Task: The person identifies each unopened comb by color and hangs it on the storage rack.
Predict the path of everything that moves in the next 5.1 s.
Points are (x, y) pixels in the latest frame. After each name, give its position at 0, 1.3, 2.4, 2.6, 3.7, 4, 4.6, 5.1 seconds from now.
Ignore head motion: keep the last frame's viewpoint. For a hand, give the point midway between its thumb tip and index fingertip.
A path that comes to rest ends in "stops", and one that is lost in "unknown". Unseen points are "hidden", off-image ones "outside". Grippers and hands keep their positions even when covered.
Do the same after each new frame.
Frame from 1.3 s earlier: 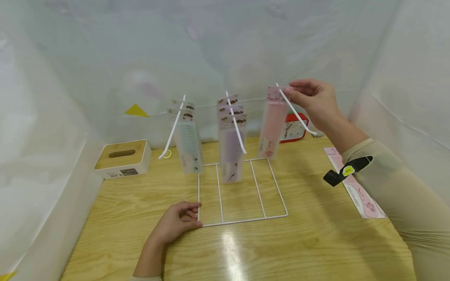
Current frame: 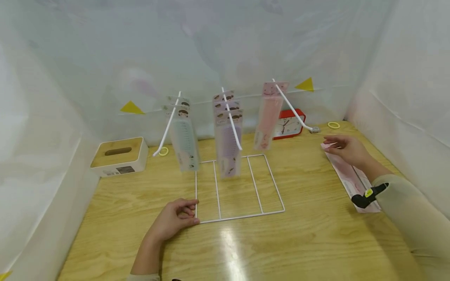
pink packaged comb: (349, 177) (335, 184) (314, 172) (314, 166) (285, 142) (277, 131) (272, 127) (274, 126)
right hand: (327, 145) (329, 147) (330, 133) (333, 131) (297, 104) (289, 94) (297, 93) (318, 122)

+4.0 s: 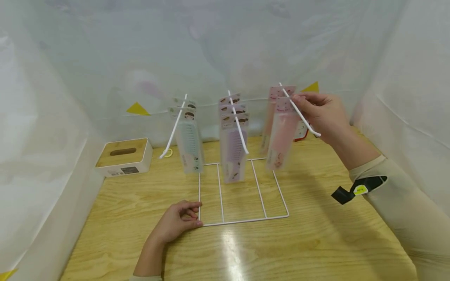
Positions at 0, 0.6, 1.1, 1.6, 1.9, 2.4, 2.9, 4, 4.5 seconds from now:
pink packaged comb: (375, 191) (375, 191) (375, 191) (375, 191) (361, 174) (362, 180) (358, 180) (323, 175) (313, 171)
right hand: (296, 98) (304, 97) (324, 127) (345, 147) (350, 152) (345, 154) (341, 149) (344, 152) (333, 140)

